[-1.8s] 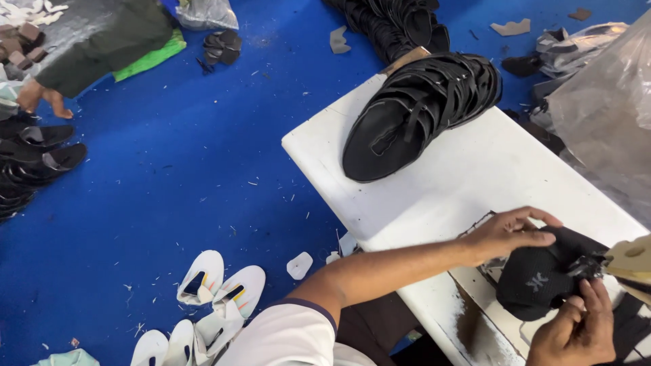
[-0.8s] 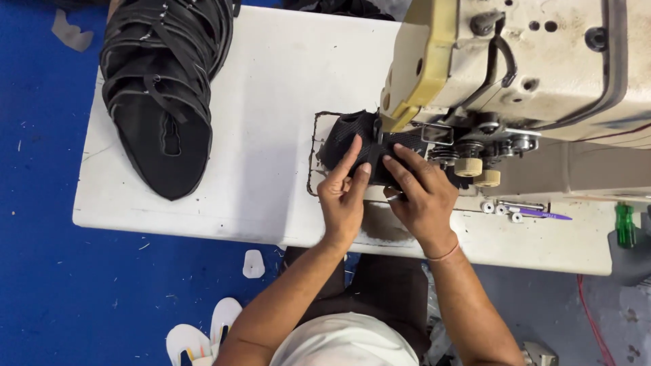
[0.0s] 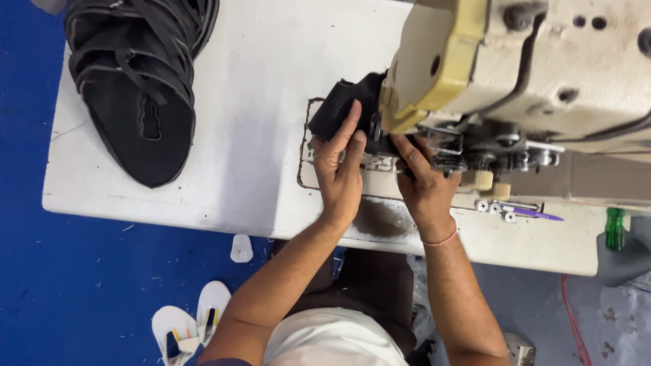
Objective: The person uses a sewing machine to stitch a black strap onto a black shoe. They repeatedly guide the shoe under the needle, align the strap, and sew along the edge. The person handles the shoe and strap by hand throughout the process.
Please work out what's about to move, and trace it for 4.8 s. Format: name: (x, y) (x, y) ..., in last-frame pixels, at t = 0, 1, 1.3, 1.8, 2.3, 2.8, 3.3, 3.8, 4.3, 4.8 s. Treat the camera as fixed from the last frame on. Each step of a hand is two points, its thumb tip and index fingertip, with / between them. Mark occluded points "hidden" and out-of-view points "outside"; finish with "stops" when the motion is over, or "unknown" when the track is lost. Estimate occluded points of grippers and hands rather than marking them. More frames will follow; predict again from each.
black shoe upper: (348, 104) (374, 64) (374, 64) (374, 64) (374, 64) (374, 64) (394, 39) (377, 70) outside hidden
black shoe upper: (142, 127) (158, 223) (244, 218) (350, 271) (393, 151) (383, 139) (375, 137) (375, 137) (375, 137) (390, 144)
left hand: (362, 134)/(358, 108) (215, 200)/(202, 199) (280, 258)/(292, 231) (361, 286)/(349, 250) (394, 164)/(378, 79) (389, 145)/(364, 60) (420, 50)/(402, 36) (430, 19)/(418, 11) (368, 37)/outside (373, 150)/(371, 125)
right hand: (404, 165)/(397, 135) (203, 175)/(186, 158) (309, 239)/(287, 197) (418, 338)/(409, 321) (419, 149)/(427, 116) (429, 135)/(448, 100) (444, 106)/(441, 86) (437, 78)/(431, 58) (444, 147)/(434, 119) (388, 199)/(377, 185)

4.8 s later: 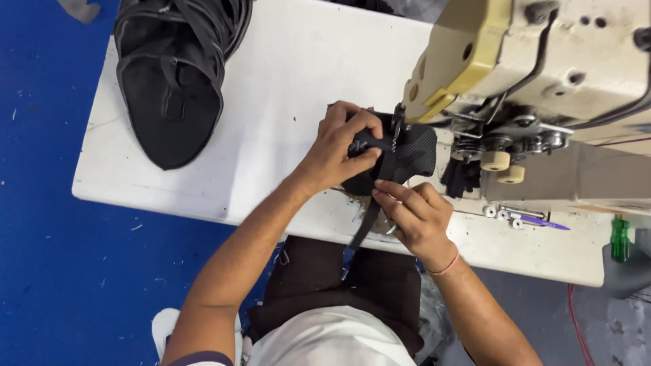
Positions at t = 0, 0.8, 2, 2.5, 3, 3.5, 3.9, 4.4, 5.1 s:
black shoe upper: (392, 153) (375, 146) (361, 142) (371, 123) (367, 135) (376, 141) (366, 120) (369, 103) (369, 125)
small metal thread snips: (393, 229) (394, 201) hidden hidden hidden hidden hidden hidden hidden
left hand: (375, 158)/(375, 134) (376, 136)/(380, 113) (383, 106)/(383, 94) (377, 141)/(355, 144) (358, 113)/(369, 90) (365, 163)/(355, 136) (366, 140)/(357, 113) (367, 166)/(341, 135) (365, 156)/(357, 162)
right hand: (387, 204)/(378, 189) (383, 180)/(373, 167) (385, 162)/(379, 152) (392, 163)/(400, 142) (397, 165)/(405, 146) (395, 183)/(397, 152) (407, 163)/(404, 134) (459, 178)/(460, 171) (578, 231)/(612, 242)

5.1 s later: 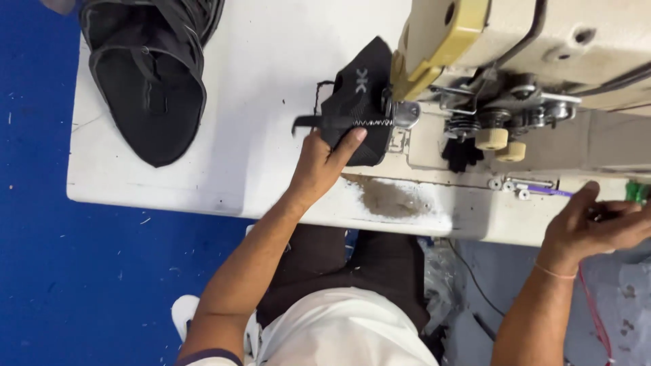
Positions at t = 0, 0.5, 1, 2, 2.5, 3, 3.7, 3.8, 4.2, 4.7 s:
black shoe upper: (361, 102) (360, 94) (353, 100) (359, 93) (368, 128) (390, 143) (388, 135) (389, 135) (385, 130) (380, 118)
black strap: (610, 212) (377, 138) (361, 123) (359, 111) (378, 145) (393, 150) (381, 133) (379, 133) (378, 131) (379, 121)
left hand: (361, 135)/(354, 142) (337, 130)/(347, 118) (343, 128)/(323, 130) (346, 106)/(325, 123) (345, 165)/(352, 158) (374, 144)/(374, 102) (367, 133)/(364, 127) (371, 134)/(365, 126) (380, 128)/(361, 112) (369, 121)/(362, 100)
right hand: (596, 192)/(634, 200) (410, 161)/(403, 147) (389, 125)/(393, 132) unknown

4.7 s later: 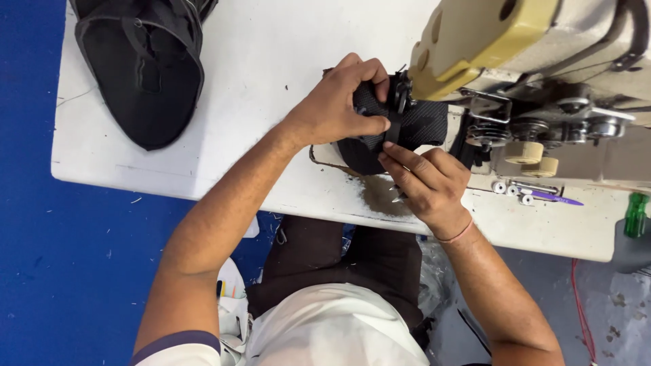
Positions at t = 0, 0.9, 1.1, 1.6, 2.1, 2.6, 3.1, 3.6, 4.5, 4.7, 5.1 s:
black shoe upper: (395, 124) (372, 127) (384, 123) (388, 113) (396, 116) (386, 115) (371, 90) (387, 49) stops
black shoe upper: (142, 83) (142, 83) (142, 83) (142, 83) (142, 83) (142, 83) (142, 83) (142, 83) (286, 179) (291, 182) (289, 195)
black strap: (394, 127) (398, 108) hidden hidden hidden (393, 121) (401, 81) hidden hidden hidden hidden
left hand: (382, 126)/(377, 102) (398, 99)/(397, 86) (393, 111)/(388, 96) (380, 111)/(365, 97) (381, 120)/(391, 91) (382, 147)/(371, 115) (391, 113)/(383, 80) (291, 121)/(291, 117) (320, 217)/(319, 205) (325, 223)/(326, 194) (313, 201)/(299, 178)
right hand: (394, 164)/(382, 155) (392, 151)/(390, 137) (398, 152)/(412, 127) (450, 155)/(465, 132) (617, 239)/outside (408, 158)/(408, 136) (426, 137)/(416, 113) (474, 193)/(471, 182) (327, 223)/(330, 195) (338, 216)/(347, 204) (345, 243)/(355, 246)

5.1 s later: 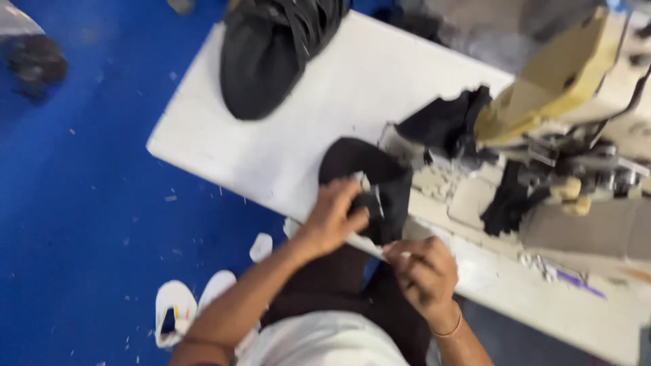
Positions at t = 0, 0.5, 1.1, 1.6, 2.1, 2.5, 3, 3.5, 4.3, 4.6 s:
black shoe upper: (446, 122) (446, 122) (446, 122) (446, 122) (507, 106) (498, 77) (507, 43) hidden hidden hidden
black shoe upper: (368, 188) (428, 278) (470, 170) (458, 162) (458, 162) (458, 162) (458, 162) (465, 170) (449, 170) (448, 171)
left hand: (366, 214)/(360, 193) (420, 281)/(399, 249) (452, 188)/(442, 134) (461, 121)/(442, 62) (515, 122)/(503, 94) (509, 87)/(509, 62) (507, 35)/(485, 11) (440, 170)/(446, 151) (444, 166)/(445, 145) (442, 165)/(448, 145)
right hand: (387, 253)/(398, 255) (439, 279)/(440, 268) (480, 178)/(496, 155) (517, 176)/(517, 179) (573, 108)/(530, 104) (566, 119)/(524, 118) (528, 141)/(530, 117) (446, 203)/(439, 187) (449, 204)/(444, 188) (450, 208)/(444, 190)

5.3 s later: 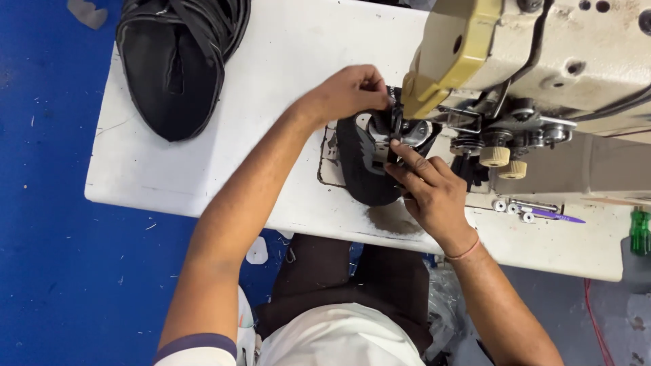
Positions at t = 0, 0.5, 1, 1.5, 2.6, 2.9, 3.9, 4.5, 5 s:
black shoe upper: (376, 158) (413, 131) (395, 138) stops
left hand: (389, 102)/(385, 95) (407, 145)/(383, 147) (354, 176)/(344, 167) (369, 172)/(366, 170) (350, 201)/(348, 199) (340, 206)/(337, 204) (401, 237)/(390, 240) (430, 167)/(424, 164) (459, 172)/(451, 171)
right hand: (404, 187)/(388, 167) (425, 177)/(428, 160) (404, 220)/(403, 197) (399, 211)/(402, 191) (386, 221)/(395, 210) (379, 225)/(385, 217) (398, 213)/(399, 200) (412, 142)/(416, 147) (450, 143)/(456, 139)

